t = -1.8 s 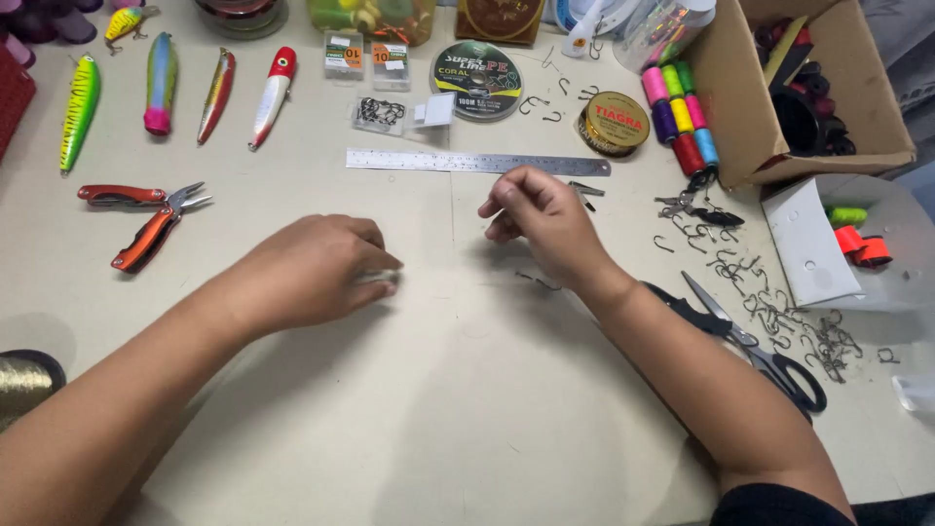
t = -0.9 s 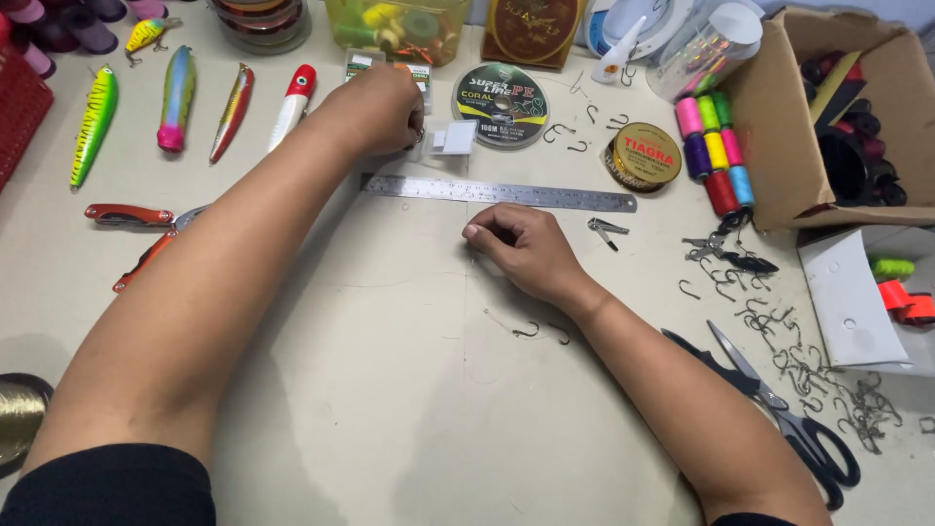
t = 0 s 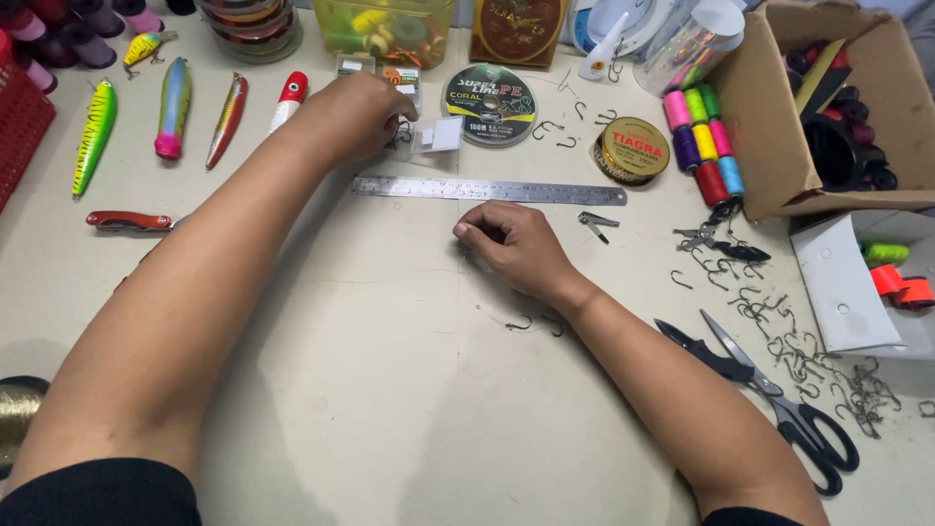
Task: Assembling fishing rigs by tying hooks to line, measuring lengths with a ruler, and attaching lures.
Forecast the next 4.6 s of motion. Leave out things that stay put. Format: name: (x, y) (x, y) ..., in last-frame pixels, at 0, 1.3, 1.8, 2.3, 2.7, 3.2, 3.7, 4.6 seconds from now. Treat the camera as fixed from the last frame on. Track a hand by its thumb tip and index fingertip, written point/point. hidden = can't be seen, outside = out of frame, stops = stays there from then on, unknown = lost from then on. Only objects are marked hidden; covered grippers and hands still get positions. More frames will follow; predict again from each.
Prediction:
small dark fishing hook: hidden (393, 116) (432, 182) (427, 194) (431, 201) stops
thin clear fishing line: (463, 251) (462, 252) (472, 216) (476, 203) (464, 202) (445, 219) (463, 203) (460, 212)
left hand: (385, 117)/(411, 116) (375, 109)/(389, 110) (428, 200)/(428, 184) (423, 215)/(424, 190) (422, 217)/(426, 200) stops
right hand: (459, 227)/(462, 237) (459, 227)/(460, 236) (483, 208)/(474, 218) (488, 204)/(483, 195) (474, 204)/(470, 198) (450, 218)/(445, 214) (472, 201)/(468, 203) (469, 211)/(465, 215)

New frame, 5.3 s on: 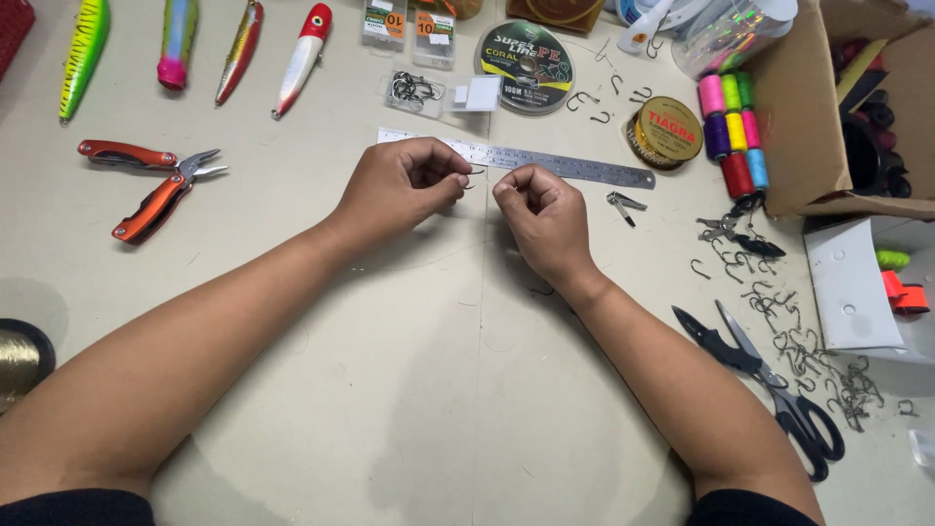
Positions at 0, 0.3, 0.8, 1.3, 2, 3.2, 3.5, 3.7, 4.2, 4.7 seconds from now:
small dark fishing hook: (473, 175) (477, 186) (481, 196) (491, 202) (486, 201) (484, 206) (484, 206) (483, 203) stops
thin clear fishing line: (494, 187) (485, 189) (486, 196) (509, 187) (506, 207) (505, 208) (493, 209) (487, 210) (494, 195) (491, 198)
left hand: (457, 184)/(465, 173) (461, 194)/(468, 185) (465, 205)/(477, 195) (469, 206)/(482, 192) (467, 202)/(478, 192) (466, 206)/(477, 199) (467, 205)/(478, 198) (466, 203)/(477, 196) (466, 196)/(479, 185) (466, 196)/(478, 186)
right hand: (504, 187)/(499, 192) (491, 187)/(487, 182) (490, 198)/(488, 188) (521, 183)/(515, 182) (511, 199)/(514, 199) (517, 199)/(514, 204) (500, 205)/(494, 204) (495, 210)/(485, 205) (508, 197)/(494, 188) (502, 200)/(485, 194)

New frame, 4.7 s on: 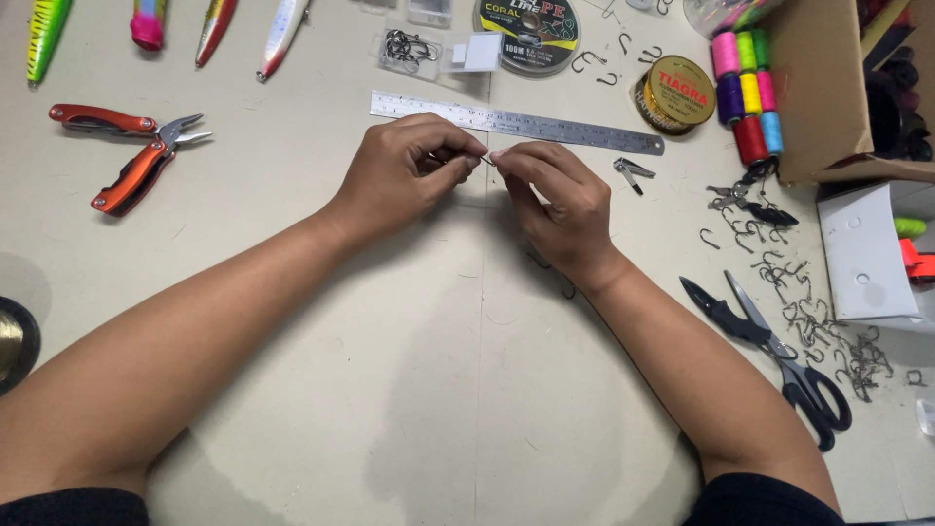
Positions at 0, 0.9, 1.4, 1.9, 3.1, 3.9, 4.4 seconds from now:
small dark fishing hook: (486, 159) (487, 162) (485, 162) (489, 165) (488, 162) (488, 180) (487, 174)
thin clear fishing line: (494, 161) (493, 162) (491, 169) (493, 172) (494, 168) (492, 181) (491, 176)
left hand: (466, 160)/(479, 148) (471, 165)/(481, 152) (470, 161)/(479, 150) (470, 164)/(483, 152) (472, 163)/(481, 153) (480, 185)/(493, 169) (471, 178)/(480, 172)
right hand: (505, 163)/(487, 156) (506, 166)/(539, 104) (496, 176)/(522, 114) (492, 179)/(521, 103) (498, 167)/(495, 164) (492, 187)/(491, 190) (492, 180)/(488, 178)

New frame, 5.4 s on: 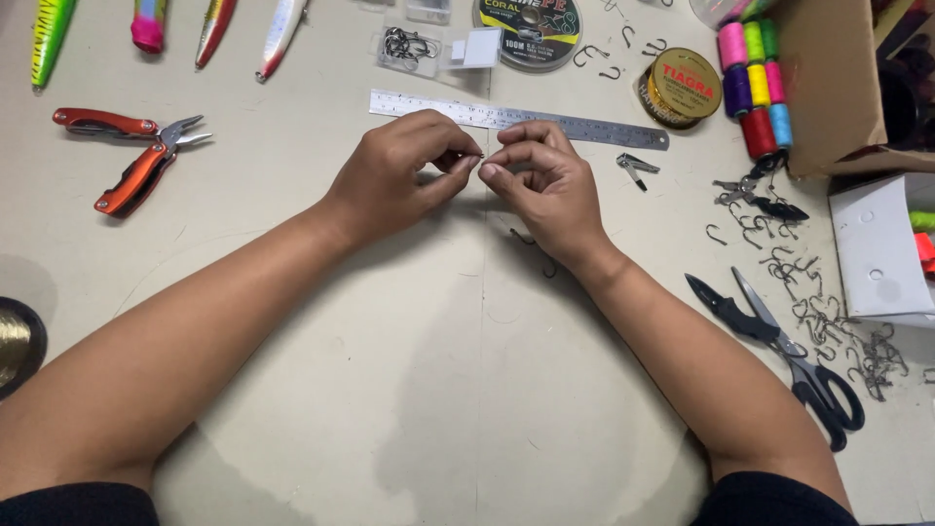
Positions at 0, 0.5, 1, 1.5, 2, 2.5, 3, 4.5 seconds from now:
thin clear fishing line: (484, 164) (483, 166) (493, 154) (504, 146) (504, 146) (487, 168) (488, 169) (494, 160)
right hand: (487, 169)/(489, 161) (490, 176)/(492, 168) (500, 159)/(496, 143) (523, 142)/(517, 130) (530, 143)/(521, 130) (489, 172)/(489, 158) (495, 172)/(494, 169) (503, 163)/(504, 147)

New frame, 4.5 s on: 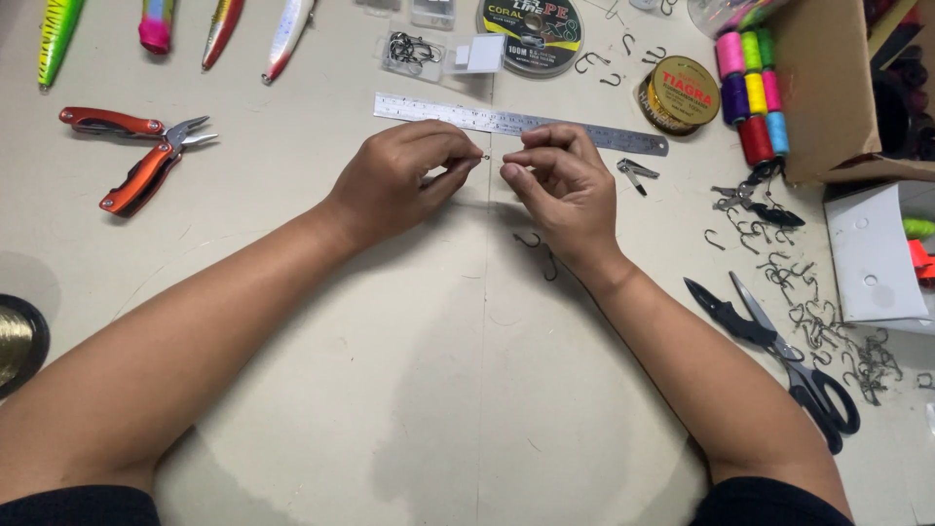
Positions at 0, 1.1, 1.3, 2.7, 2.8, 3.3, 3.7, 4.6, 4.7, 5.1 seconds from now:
small dark fishing hook: (485, 156) (490, 178) (492, 180) (480, 147) (481, 150) (486, 164) (488, 164) (494, 175) (494, 177) (484, 153)
left hand: (470, 160)/(476, 155) (475, 179)/(481, 175) (477, 182)/(482, 177) (460, 148)/(476, 142) (461, 151)/(477, 144) (474, 163)/(489, 157) (469, 159)/(481, 157) (476, 173)/(488, 173) (475, 173)/(488, 172) (464, 156)/(479, 150)
right hand: (507, 167)/(509, 151) (500, 165)/(500, 165) (500, 163)/(499, 161) (520, 170)/(504, 164) (489, 181)/(482, 170) (484, 174)/(483, 165) (499, 174)/(499, 179) (500, 168)/(499, 168) (497, 173)/(497, 172) (501, 167)/(492, 153)

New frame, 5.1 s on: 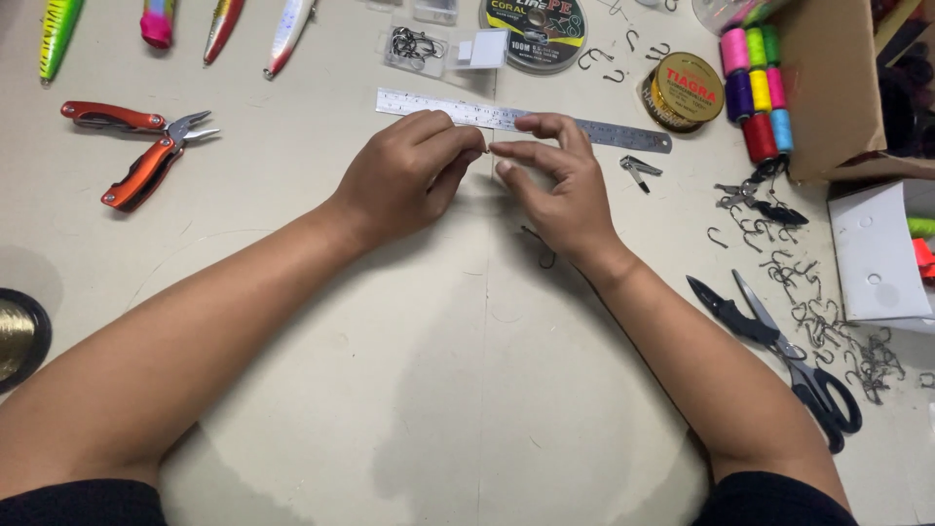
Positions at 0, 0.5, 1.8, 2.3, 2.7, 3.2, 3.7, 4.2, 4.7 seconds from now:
dark fishing hook on line: (530, 231) hidden (522, 203) hidden hidden hidden hidden hidden hidden
dark fishing hook on line: (548, 260) (548, 260) (535, 236) (534, 237) (533, 238) (532, 240) (532, 240) (532, 240) hidden
left hand: (465, 152)/(481, 146) (463, 143)/(476, 135) (472, 157)/(487, 155) (459, 136)/(472, 128) (465, 143)/(478, 137) (471, 156)/(480, 153) (473, 161)/(486, 159) (459, 135)/(474, 131) (462, 136)/(475, 130)
right hand: (503, 164)/(494, 149) (479, 158)/(485, 141) (492, 166)/(490, 159) (484, 159)/(480, 143) (484, 160)/(485, 162) (507, 136)/(512, 145) (497, 154)/(497, 157) (500, 155)/(493, 148) (481, 154)/(484, 135)

